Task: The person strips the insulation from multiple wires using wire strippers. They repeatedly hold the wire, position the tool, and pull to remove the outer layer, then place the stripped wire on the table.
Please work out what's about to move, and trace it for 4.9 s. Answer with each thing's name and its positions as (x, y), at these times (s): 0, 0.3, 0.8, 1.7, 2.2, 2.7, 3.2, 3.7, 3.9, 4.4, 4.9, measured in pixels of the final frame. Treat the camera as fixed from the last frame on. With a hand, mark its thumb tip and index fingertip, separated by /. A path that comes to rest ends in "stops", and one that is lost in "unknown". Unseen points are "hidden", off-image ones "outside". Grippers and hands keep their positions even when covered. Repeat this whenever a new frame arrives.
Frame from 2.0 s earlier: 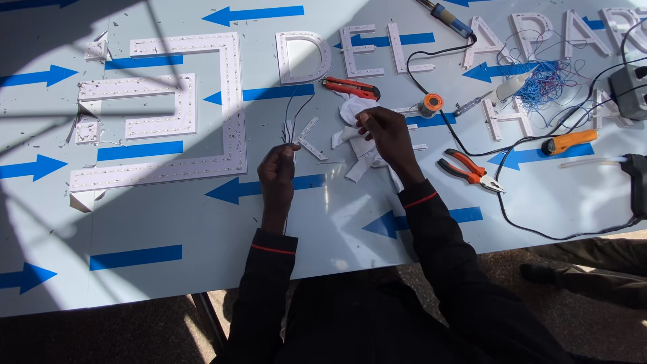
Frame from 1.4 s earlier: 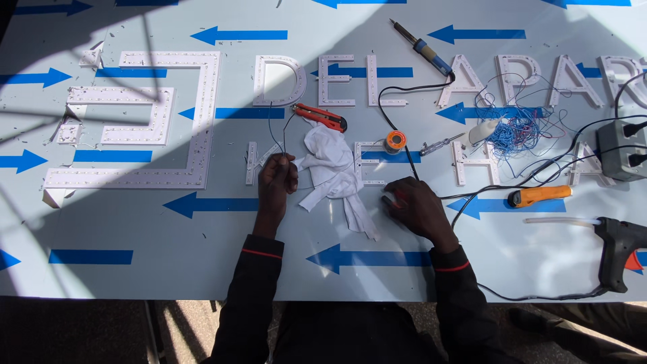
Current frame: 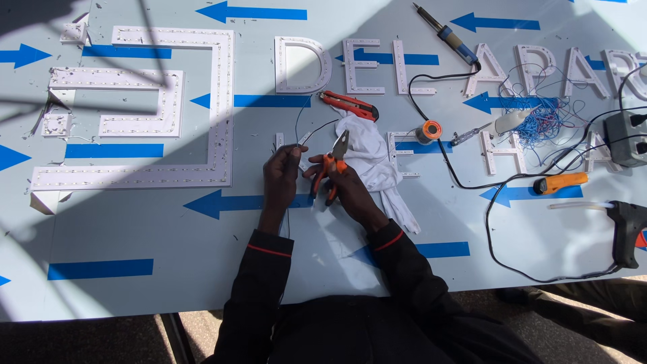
orange-handled pliers: (333, 164) (329, 163) (357, 156) (358, 187) (371, 173) (345, 200) stops
long blue and black wire pair: (291, 167) (291, 171) (305, 182) (311, 210) (299, 210) (304, 213) (304, 217) (306, 220) (306, 217) (304, 186) (297, 189)
left hand: (294, 150)/(306, 148) (293, 156)/(305, 151) (316, 168)/(327, 169) (324, 184)/(336, 183) (312, 173)/(325, 172) (322, 175)/(334, 181) (329, 184)/(335, 196) (331, 185)/(336, 195) (334, 182)/(341, 191) (312, 174)/(321, 175) (307, 172)/(312, 173)
right hand: (330, 162)/(312, 157) (309, 171)/(306, 162) (338, 158)/(336, 149) (336, 179)/(337, 176) (352, 167)/(355, 151) (342, 179)/(343, 157) (346, 170)/(340, 162) (354, 162)/(349, 144) (378, 151)/(373, 144) (397, 125)/(393, 119) (391, 131)/(388, 126)

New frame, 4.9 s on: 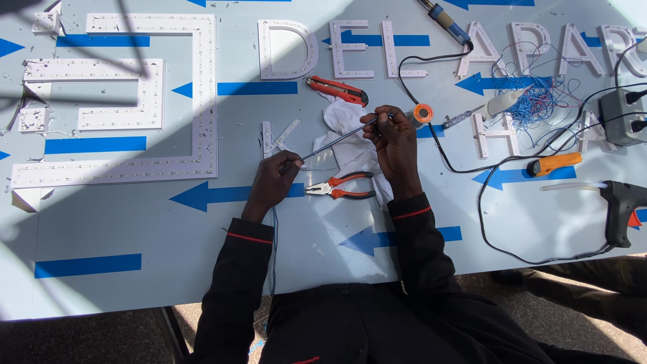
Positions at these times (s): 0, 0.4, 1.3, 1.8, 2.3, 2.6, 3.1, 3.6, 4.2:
orange-handled pliers: (339, 187) (333, 188) (350, 165) (298, 199) (343, 143) (309, 154) (304, 157) (300, 155) (293, 155)
long blue and black wire pair: (288, 177) (276, 177) (274, 182) (279, 176) (272, 175) (268, 172) (274, 177) (274, 175) (273, 187)
left hand: (298, 159)/(304, 161) (277, 150)/(285, 150) (284, 155)/(291, 156) (283, 154)/(290, 154) (274, 149)/(284, 146) (266, 147)/(275, 144) (270, 150)/(279, 149) (285, 154)/(293, 159) (282, 154)/(287, 160)
right hand: (382, 114)/(379, 109) (340, 209)/(334, 176) (354, 173)/(344, 166) (303, 220)/(294, 201) (334, 161)/(326, 129) (301, 167)/(304, 143) (312, 179)/(303, 137) (305, 172)/(297, 140) (306, 164)/(296, 144)

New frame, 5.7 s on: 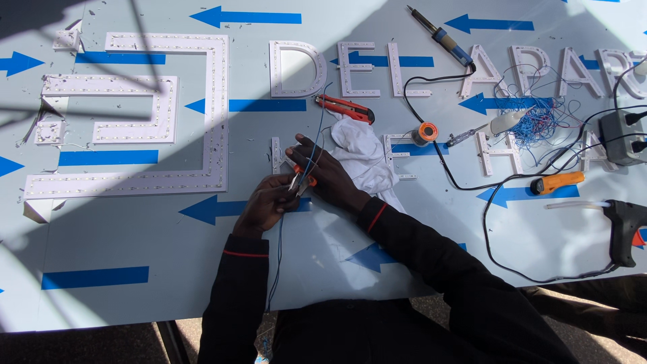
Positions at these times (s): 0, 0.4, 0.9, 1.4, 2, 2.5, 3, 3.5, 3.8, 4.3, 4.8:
orange-handled pliers: (300, 181) (301, 185) (289, 154) (288, 157) (324, 165) (340, 170) (384, 132) (311, 123) (238, 75) (215, 108) (193, 126)
long blue and black wire pair: (283, 212) (283, 213) (262, 224) (260, 227) (284, 237) (290, 243) (305, 221) (285, 223) (219, 203) (223, 210) (211, 208)
left hand: (296, 186)/(301, 189) (296, 188)/(300, 191) (253, 158)/(264, 160) (254, 160)/(264, 157) (303, 176)/(306, 156) (315, 180)/(319, 161) (315, 186)/(331, 183) (252, 167)/(262, 159) (106, 140)/(108, 129) (50, 110)/(57, 98) (71, 91)/(83, 93)
right hand: (297, 175)/(287, 153) (295, 179)/(286, 167) (297, 161)/(289, 151) (312, 157)/(287, 144) (311, 175)/(311, 164) (322, 181)/(325, 165) (362, 129)/(375, 116) (287, 128)/(296, 114) (211, 80)/(217, 66) (204, 109)/(209, 101) (187, 122)/(186, 117)

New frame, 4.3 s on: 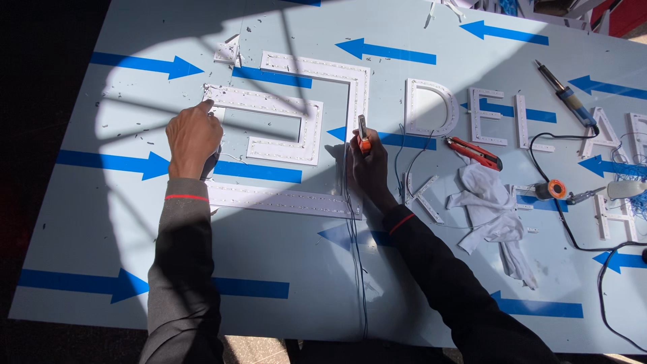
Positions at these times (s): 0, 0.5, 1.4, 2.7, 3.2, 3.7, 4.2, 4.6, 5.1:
orange-handled pliers: (364, 140) (345, 155) (344, 155) (382, 143) (381, 142) (379, 144) (377, 144) (376, 146) (392, 148)
left hand: (208, 118)/(210, 107) (218, 100)/(223, 102) (230, 85)/(228, 53) (292, 162)/(303, 147) (272, 172)/(255, 153) (279, 149)/(253, 128) (305, 127)/(294, 104) (324, 147)/(314, 119) (332, 179)/(318, 149)
right hand: (354, 140)/(359, 132) (340, 151)/(340, 146) (339, 153)/(341, 145) (370, 141)/(379, 132) (367, 144)/(376, 132) (367, 145)/(374, 134) (367, 143)/(374, 134) (367, 144)/(372, 137) (375, 147)/(384, 137)

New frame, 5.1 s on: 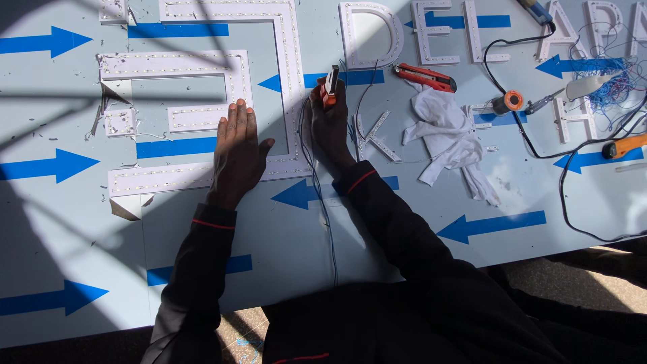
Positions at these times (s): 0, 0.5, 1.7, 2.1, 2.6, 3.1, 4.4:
orange-handled pliers: (330, 90) (376, 110) (480, 127) (520, 134) (461, 92) (492, 58) (445, 67)
long blue and black wire pair: (319, 192) (333, 201) (407, 206) (438, 204) (419, 185) (382, 165) (358, 179)
left hand: (276, 139)/(253, 109) (289, 174)/(269, 146) (320, 145)/(313, 126) (347, 87)/(351, 78) (431, 128)/(432, 113) (385, 144)/(390, 145) (368, 156)/(372, 160)
right hand: (311, 93)/(317, 79) (355, 116)/(362, 103) (456, 118)/(467, 115) (497, 124)/(508, 121) (444, 93)/(449, 84) (468, 60)/(479, 47) (423, 77)/(431, 61)

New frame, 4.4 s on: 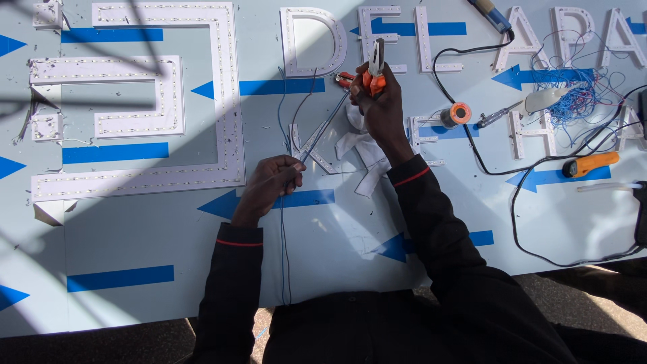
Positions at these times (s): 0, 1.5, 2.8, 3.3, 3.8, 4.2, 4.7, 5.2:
orange-handled pliers: (374, 77) (301, 167) (311, 165) (322, 167) (333, 149) (349, 178) (329, 140) (390, 82)
long blue and black wire pair: (286, 190) (260, 217) (268, 234) (257, 237) (268, 227) (277, 229) (284, 229) (279, 200)
short blue and black wire pair: hidden hidden hidden (309, 138) (327, 123) (317, 129) stops
left hand: (299, 166)/(306, 170) (286, 167)/(280, 141) (294, 166)/(302, 175) (256, 159)/(265, 166) (270, 152)/(281, 156) (285, 157)/(295, 145) (301, 158)/(306, 127) (295, 175)/(304, 177)
right hand: (353, 87)/(359, 70) (298, 183)/(290, 164) (310, 175)/(308, 166) (312, 172)/(312, 168) (354, 157)/(330, 135) (359, 191)/(335, 175) (303, 165)/(306, 147) (360, 92)/(371, 72)

